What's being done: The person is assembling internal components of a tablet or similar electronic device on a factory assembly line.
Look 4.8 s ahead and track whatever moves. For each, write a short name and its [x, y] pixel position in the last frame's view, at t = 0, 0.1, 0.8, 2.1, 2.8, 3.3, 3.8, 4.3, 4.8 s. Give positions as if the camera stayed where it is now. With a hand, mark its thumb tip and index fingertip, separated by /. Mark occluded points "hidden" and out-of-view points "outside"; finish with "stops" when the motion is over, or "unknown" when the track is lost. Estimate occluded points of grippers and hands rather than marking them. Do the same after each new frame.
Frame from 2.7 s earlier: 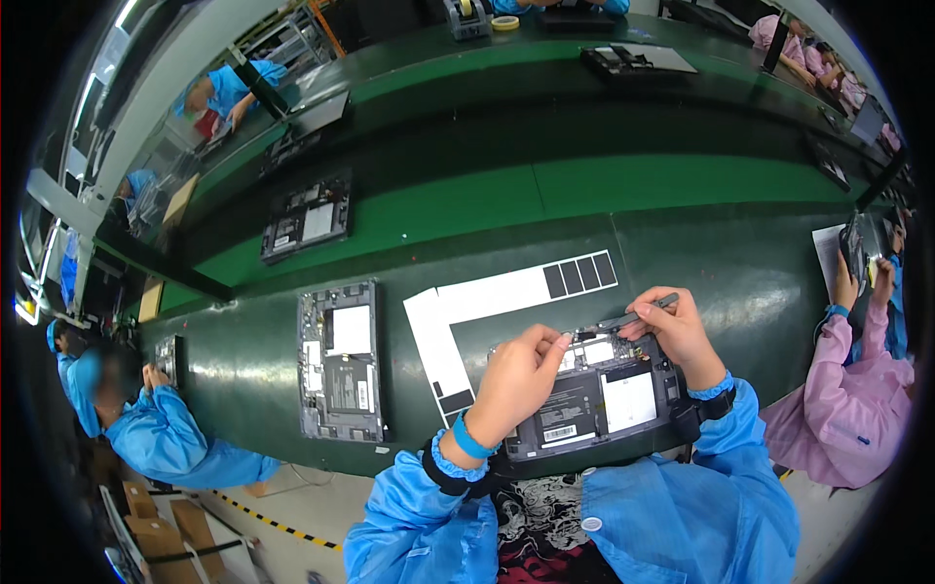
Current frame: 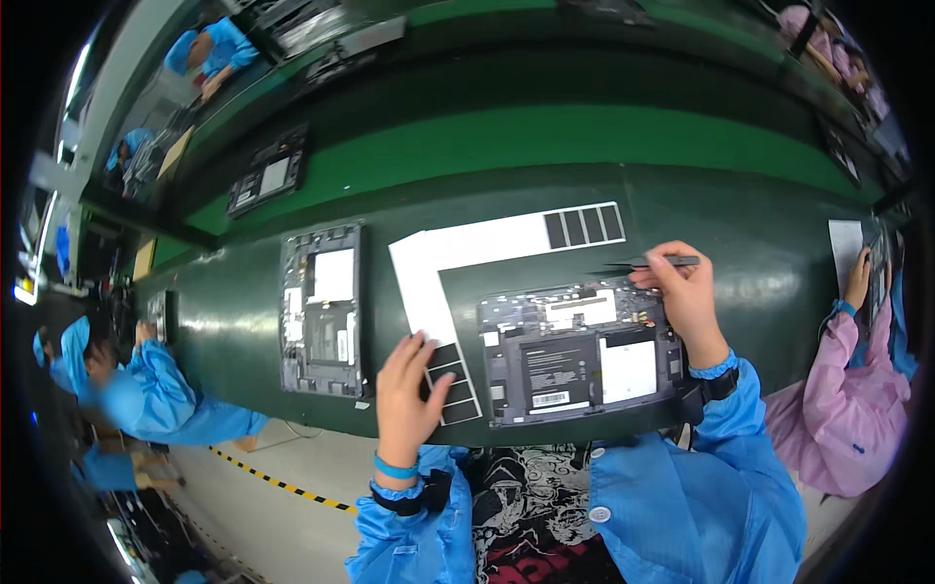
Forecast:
black tweezers: [653, 263] [668, 266] [474, 317] [611, 314] [609, 314] [613, 322] [608, 316] [608, 306] [522, 360]
left hand: [444, 372]/[430, 344] [459, 381]/[431, 343] [477, 378]/[430, 322] [537, 393]/[546, 357] [557, 394]/[562, 344] [552, 394]/[561, 363] [552, 393]/[563, 363] [570, 383]/[571, 341] [464, 387]/[455, 363]
right hand: [652, 253]/[647, 253] [658, 254]/[650, 253] [455, 324]/[462, 316] [601, 315]/[598, 306] [600, 315]/[597, 306] [604, 322]/[600, 313] [601, 315]/[598, 308] [602, 310]/[599, 299] [500, 360]/[502, 355]

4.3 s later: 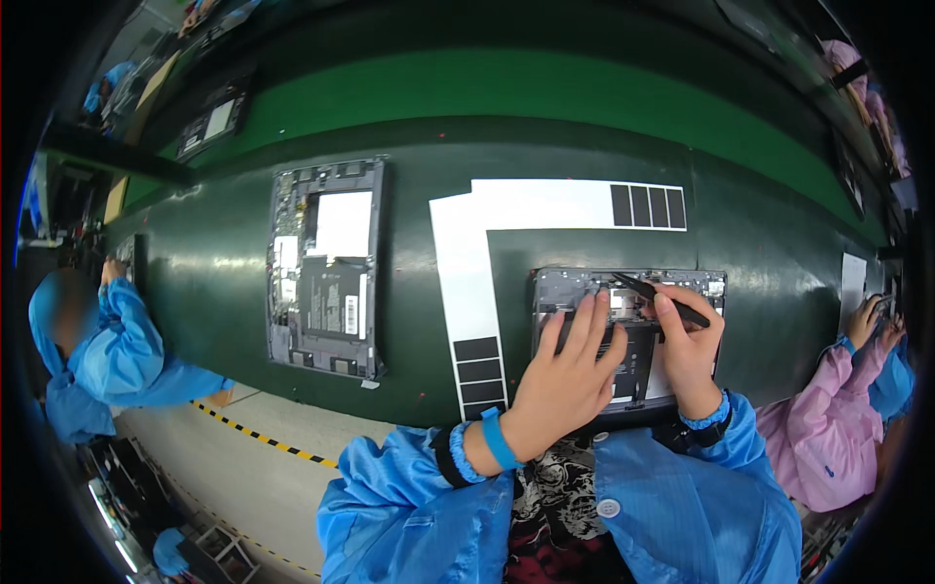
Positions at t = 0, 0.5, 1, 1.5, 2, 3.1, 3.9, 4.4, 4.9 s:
black tweezers: [660, 298] [572, 350] [547, 348] [540, 348] [546, 368] [720, 296] [724, 293] [721, 302] [718, 292]
left hand: [607, 372]/[617, 329] [491, 369]/[485, 341] [493, 368]/[487, 336] [490, 371]/[489, 334] [488, 367]/[489, 328] [672, 386]/[693, 351] [669, 391]/[684, 361] stops
right hand: [655, 301]/[651, 289] [548, 347]/[547, 340] [528, 346]/[531, 338] [528, 349]/[525, 335] [528, 368]/[521, 355] [717, 292]/[707, 290] [718, 293]/[709, 290] [721, 296]/[711, 292] [719, 288]/[709, 286]

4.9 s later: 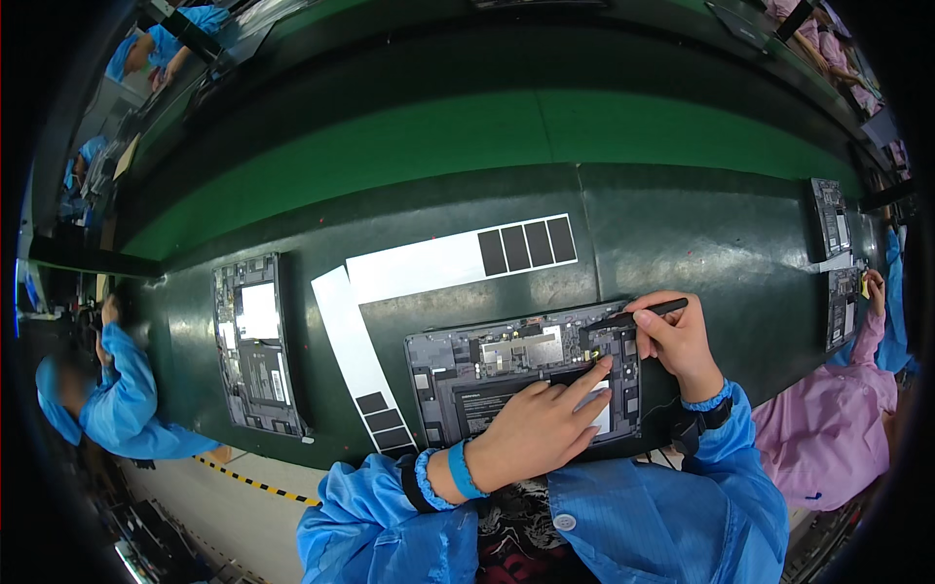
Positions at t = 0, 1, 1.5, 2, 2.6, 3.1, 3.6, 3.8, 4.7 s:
black tweezers: [637, 314] [658, 330] hidden hidden hidden hidden [530, 217] [529, 221] [543, 220]
open tablet with exposed battery: [524, 383] [527, 388] [521, 238] [417, 108] [330, 129] stops
open tablet with exposed battery: [257, 345] [257, 345] [257, 345] [257, 345] [292, 378] [530, 373] stops
left hand: [589, 429]/[603, 396] [429, 453]/[409, 408] [382, 452]/[361, 411] [298, 431]/[268, 421] [290, 464]/[245, 424] [440, 418]/[421, 367] [516, 305]/[485, 251] [522, 307]/[486, 247] [527, 307]/[488, 248]
right hand: [637, 311]/[627, 309] [663, 364]/[660, 342] [668, 230]/[667, 198] [365, 115]/[378, 95] [396, 281]/[374, 253] [671, 355]/[668, 348] [520, 201]/[518, 217] [515, 213]/[515, 217] [524, 217]/[524, 213]

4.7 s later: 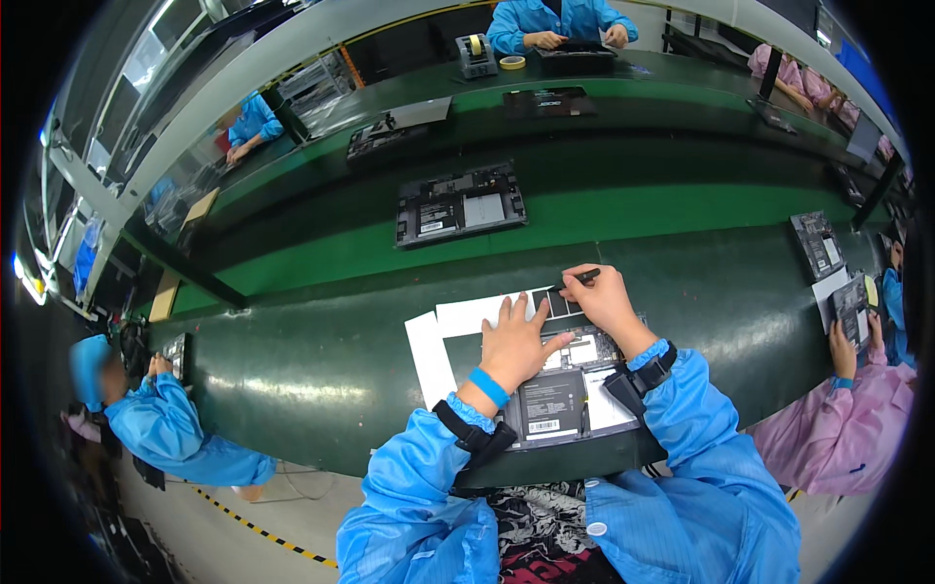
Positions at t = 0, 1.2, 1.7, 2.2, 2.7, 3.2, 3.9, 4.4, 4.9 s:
black tweezers: [579, 279] [631, 334] [626, 341] [626, 343] [622, 343] [619, 342] [624, 328] [648, 339] [500, 399]
left hand: [571, 339]/[542, 303] [568, 354]/[560, 355] [570, 349]/[562, 357] [575, 346]/[562, 356] [572, 347]/[559, 356] [571, 346]/[555, 355] [568, 337]/[537, 358] [444, 426]/[439, 419] [477, 434]/[455, 403]
right hand: [566, 277]/[566, 277] [622, 330]/[615, 330] [618, 338]/[613, 337] [618, 341]/[611, 340] [614, 340]/[608, 340] [611, 341]/[606, 341] [614, 325]/[608, 324] [630, 334]/[623, 334] [485, 400]/[489, 391]

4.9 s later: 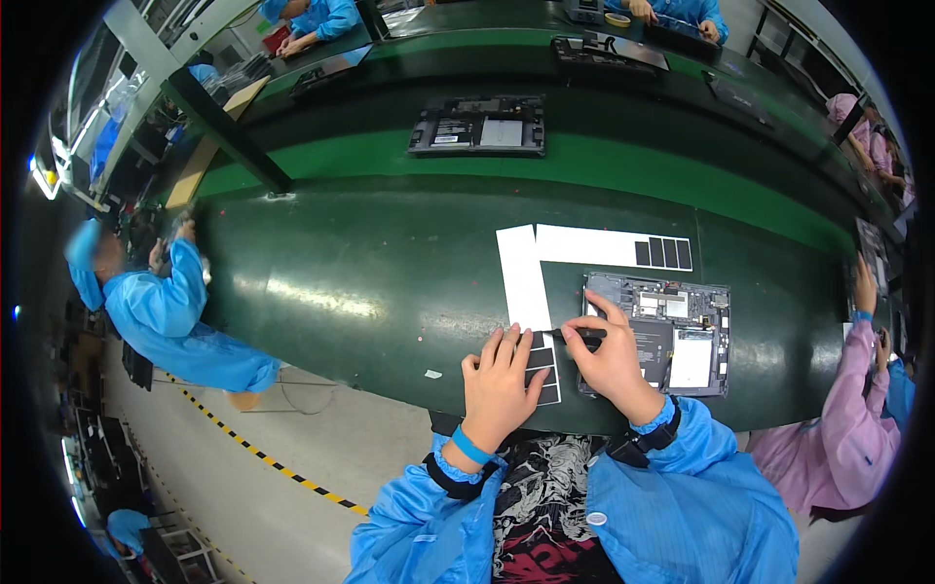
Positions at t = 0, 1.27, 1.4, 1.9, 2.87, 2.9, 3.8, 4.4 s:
black tweezers: [580, 337] [689, 292] [683, 293] [674, 301] [673, 301] [673, 300] [582, 333] [574, 337]
left hand: [541, 372]/[528, 333] [586, 371]/[586, 334] [626, 374]/[636, 341] [626, 381]/[635, 363] [640, 376]/[646, 333] [640, 376]/[646, 333] [536, 365]/[520, 329] [545, 364]/[533, 331]
right hand: [566, 335]/[569, 326] [683, 294]/[677, 286] [681, 287]/[671, 283] [668, 298]/[660, 295] [668, 298]/[661, 295] [668, 298]/[661, 295] [574, 334]/[575, 325] [565, 337]/[563, 330]

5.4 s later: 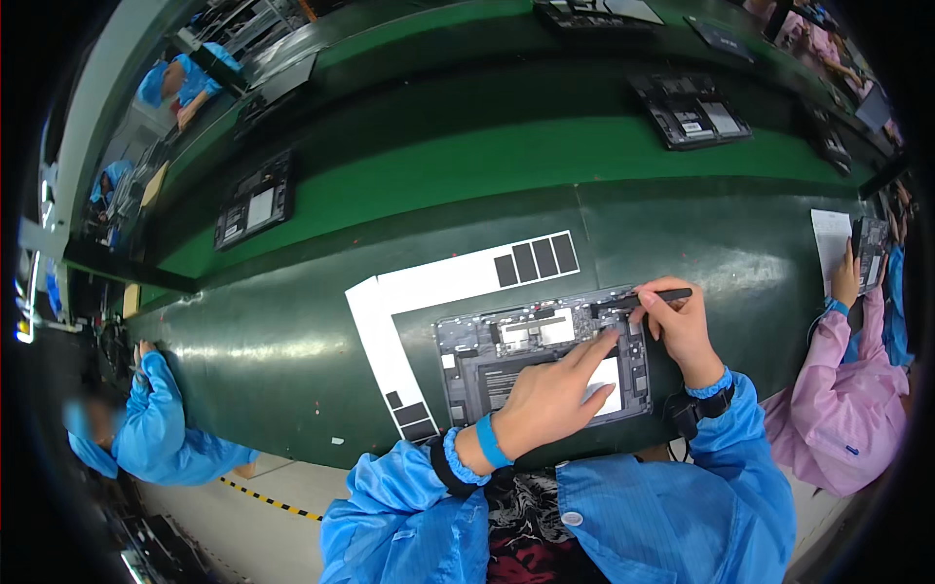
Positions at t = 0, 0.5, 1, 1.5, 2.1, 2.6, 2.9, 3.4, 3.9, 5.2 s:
black tweezers: [646, 299] [644, 309] [645, 310] [640, 289] [651, 340] hidden hidden hidden hidden [577, 240]
open tablet with exposed battery: [542, 364] [542, 364] [542, 364] [542, 364] [538, 365] [472, 184] [424, 150] stops
open tablet with exposed battery: [691, 111] [691, 111] [691, 111] [691, 111] [691, 111] [691, 111] [691, 111] [645, 103] [653, 111] [552, 391]
left hand: [606, 384]/[609, 330] [598, 396]/[609, 354] [600, 401]/[612, 361] [596, 392]/[610, 347] [452, 438]/[440, 391] [436, 389]/[398, 344] [428, 406]/[398, 362] [428, 403]/[396, 357] [412, 347]/[398, 307] [543, 311]/[528, 266]
right hand: [642, 293]/[635, 288] [636, 307]/[628, 308] [638, 307]/[631, 307] [642, 286]/[627, 280] [637, 366]/[640, 343] [583, 153]/[581, 137] [554, 122]/[552, 110] [697, 116]/[712, 110] [722, 133]/[725, 118] [563, 234]/[557, 237]

